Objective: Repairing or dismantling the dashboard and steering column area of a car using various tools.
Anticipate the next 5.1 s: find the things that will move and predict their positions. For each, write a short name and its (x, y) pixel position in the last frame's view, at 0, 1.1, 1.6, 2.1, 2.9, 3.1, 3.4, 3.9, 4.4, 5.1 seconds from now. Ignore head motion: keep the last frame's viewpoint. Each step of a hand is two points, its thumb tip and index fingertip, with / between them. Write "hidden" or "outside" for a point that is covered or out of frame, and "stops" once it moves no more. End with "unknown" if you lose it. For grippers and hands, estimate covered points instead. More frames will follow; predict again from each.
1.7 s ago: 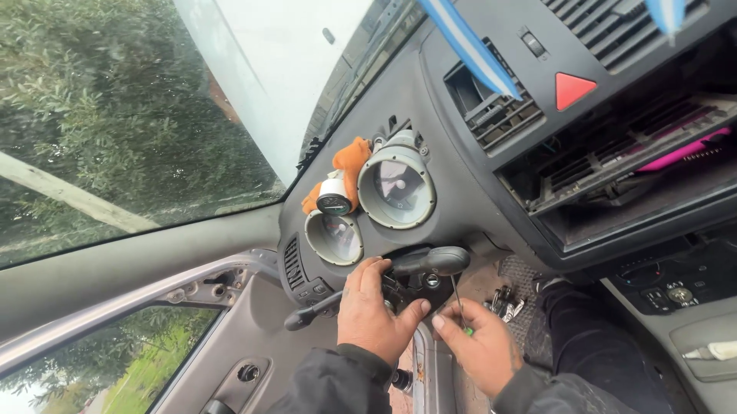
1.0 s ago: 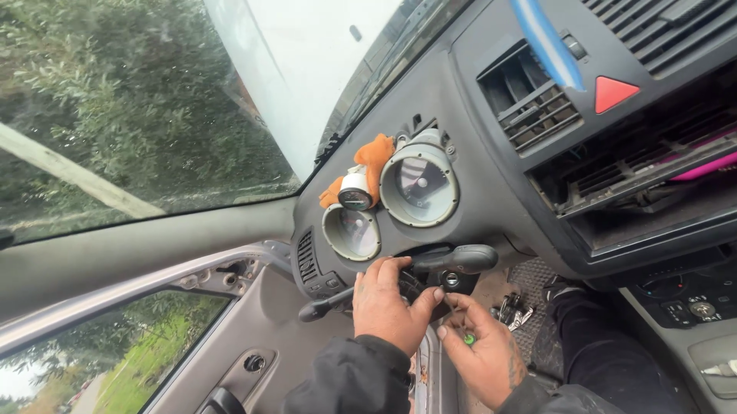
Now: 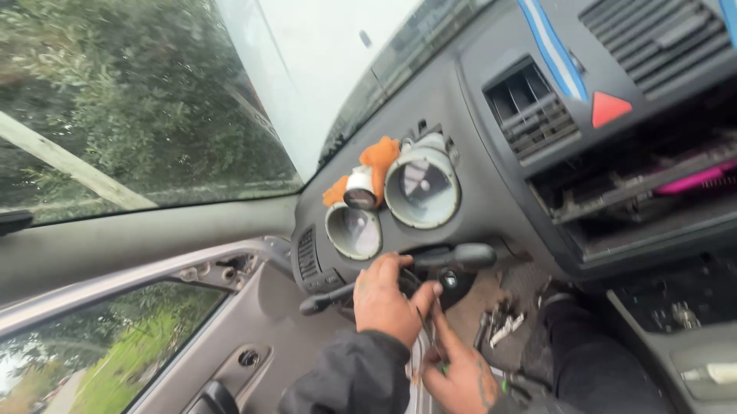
green and black handled screwdriver: (442, 361) hidden hidden (431, 247) (433, 257) (422, 260) (421, 260) (393, 249) (380, 246) (373, 245)
steering column adjustment lever: hidden (381, 300) (384, 306) (383, 309) (375, 311) (362, 311) stops
steering column with black switch stalks: (412, 281) (396, 279) (417, 280) (437, 281) (434, 287) (422, 288) (420, 290) (394, 281) (372, 285) (372, 286)
left hand: (435, 289)/(403, 263) (376, 334)/(387, 313) (361, 318)/(387, 288) (362, 314)/(384, 291) (351, 316)/(377, 303) (341, 317)/(358, 298) (339, 329)/(346, 316) (304, 306)/(301, 303) (353, 300)/(354, 282) (357, 296)/(359, 275)

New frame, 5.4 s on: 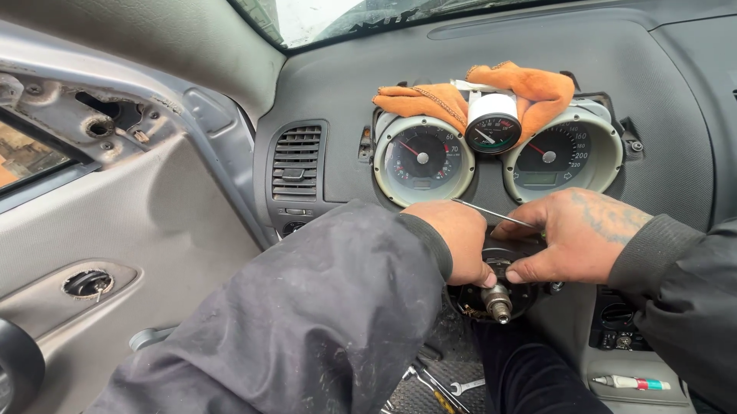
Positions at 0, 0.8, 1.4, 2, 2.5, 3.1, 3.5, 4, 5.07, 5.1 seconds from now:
green and black handled screwdriver: (524, 224) (523, 230) (518, 231) (528, 241) (527, 245) (517, 245) (523, 253) (538, 272) (523, 242) (521, 241)
steering column adjustment lever: (429, 292) (429, 292) (429, 292) (425, 325) (421, 310) (418, 301) (420, 302) (420, 297) (433, 291) (430, 293)
steering column with black switch stalks: (497, 276) (501, 278) (487, 277) (496, 287) (497, 286) (492, 282) (496, 293) (499, 291) (501, 283) (501, 282)
left hand: (489, 288)/(464, 254) (488, 277)/(477, 253) (467, 313)/(451, 312) (430, 317)/(430, 323) (432, 313)/(434, 325) (431, 307)/(435, 321) (430, 299)/(434, 319) (431, 296)/(433, 315) (465, 300)/(445, 276) (461, 302)/(443, 277)
right hand: (507, 280)/(501, 230) (508, 278)/(499, 236) (510, 274)/(502, 239) (514, 282)/(510, 246) (510, 287)/(504, 244) (514, 287)/(501, 250) (528, 303)/(499, 251) (564, 290)/(497, 241) (522, 291)/(502, 247) (525, 287)/(504, 246)

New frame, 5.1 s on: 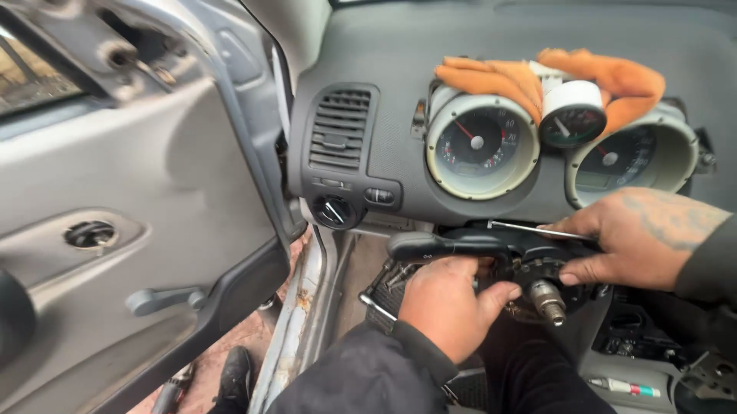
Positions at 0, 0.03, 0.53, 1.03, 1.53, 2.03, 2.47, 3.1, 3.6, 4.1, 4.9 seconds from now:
green and black handled screwdriver: (570, 236) (568, 234) (564, 233) (588, 239) (572, 242) (593, 243) (599, 240) (592, 236) (553, 244) (587, 282) (653, 354)
steering column adjustment lever: (480, 282) (477, 284) (459, 280) (442, 297) (449, 287) (445, 292) (449, 285) (455, 280) (446, 285) (457, 286) (447, 297)
left hand: (513, 295)/(489, 265) (509, 296)/(488, 266) (459, 281)/(469, 303) (452, 294)/(448, 305) (461, 286)/(459, 302) (456, 296)/(451, 299) (463, 286)/(460, 297) (501, 299)/(453, 278) (501, 356)/(466, 310) (458, 298)/(446, 274) (444, 298)/(442, 288)
right hand: (566, 287)/(543, 238) (569, 283)/(545, 238) (552, 280)/(534, 236) (574, 287)/(551, 238) (568, 288)/(545, 242) (570, 282)/(550, 232) (577, 273)/(556, 229) (566, 274)/(544, 231) (558, 258)/(537, 220) unknown

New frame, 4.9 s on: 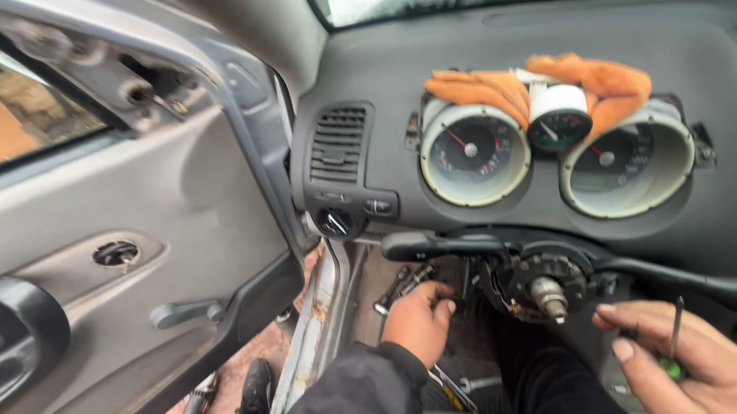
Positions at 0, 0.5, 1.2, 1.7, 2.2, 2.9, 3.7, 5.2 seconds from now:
green and black handled screwdriver: (671, 359) (670, 343) (598, 318) (593, 325) (592, 316) (601, 323) (613, 289) (596, 244)
steering column adjustment lever: (454, 304) (458, 306) hidden hidden hidden (447, 321) (459, 296) hidden
steering column with black switch stalks: (544, 279) (544, 279) (557, 290) (555, 298) (554, 290) (534, 298) (541, 294) (543, 294)
left hand: (450, 305)/(449, 294) (452, 307)/(446, 294) (546, 290)/(548, 232) (546, 302)/(548, 249) (543, 292)/(542, 235) (471, 337)/(444, 300) (479, 372)/(449, 302) (523, 296)/(526, 262)
right hand: (627, 348)/(616, 317) (626, 323)/(615, 285) (555, 337)/(571, 241) (553, 338)/(574, 251) (554, 327)/(571, 240) (593, 334)/(560, 255) (593, 305)/(564, 249) (570, 300)/(550, 249)

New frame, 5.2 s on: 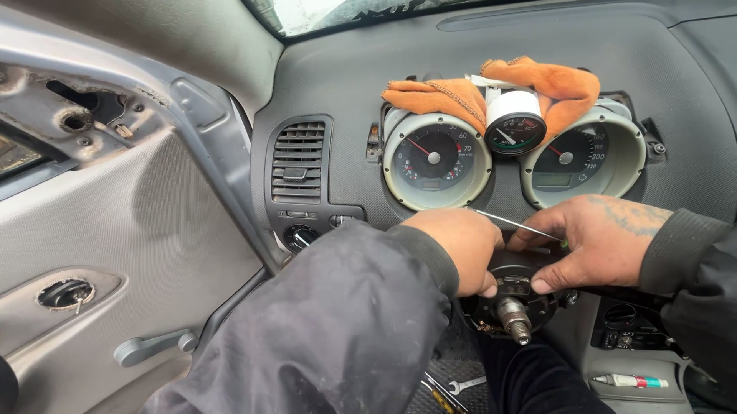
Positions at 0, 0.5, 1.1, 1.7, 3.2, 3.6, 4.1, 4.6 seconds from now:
green and black handled screwdriver: (553, 238) (559, 239) (560, 241) (558, 244) (543, 348) (538, 351) (519, 366) (520, 369)
steering column with black switch stalks: (509, 290) (511, 290) (508, 288) (514, 289) (528, 310) (513, 309) (526, 318) (527, 325)
left hand: (486, 293)/(489, 260) (491, 290)/(498, 254) (488, 291)/(493, 261) (503, 286)/(488, 266) (507, 298)/(539, 264) (537, 326)/(548, 274) (570, 398)/(561, 274) (533, 343)/(559, 272)
right hand: (532, 293)/(513, 245) (535, 291)/(510, 252) (527, 275)/(513, 252) (532, 274)/(516, 246) (526, 349)/(512, 353) (526, 351)/(509, 334) (533, 345)/(490, 338) (535, 339)/(502, 344)

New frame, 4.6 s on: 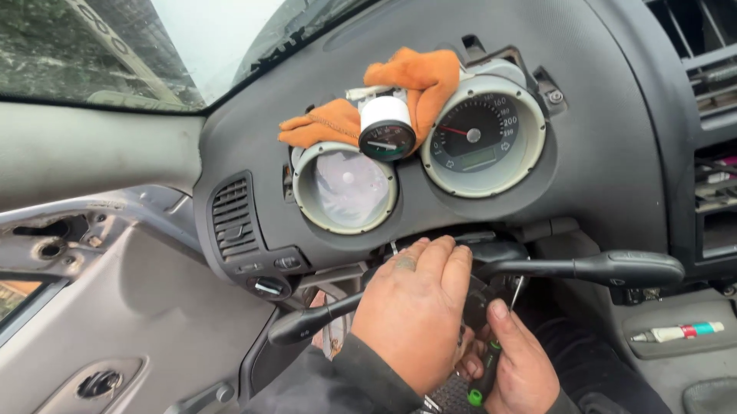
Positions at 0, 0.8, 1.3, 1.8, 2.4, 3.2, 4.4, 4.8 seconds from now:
green and black handled screwdriver: (497, 339) (507, 333) (493, 348) (527, 299) (527, 291) (521, 298) (495, 362) (519, 358)
steering column with black switch stalks: (474, 299) (480, 301) (483, 301) (489, 301) (488, 298) (484, 295) (486, 308) (507, 307)
left hand: (461, 324)/(461, 247) (474, 347)/(472, 259) (496, 342)/(487, 257) (498, 337)/(488, 257) (499, 337)/(490, 258) (496, 334)/(490, 264) (504, 342)/(490, 264) (530, 328)/(513, 266)
right hand: (505, 305)/(477, 319) (496, 306)/(470, 308) (505, 296)/(464, 288) (515, 296)/(460, 271) (508, 291)/(468, 273) (503, 292)/(477, 275) (500, 291)/(466, 278) (522, 307)/(481, 300)

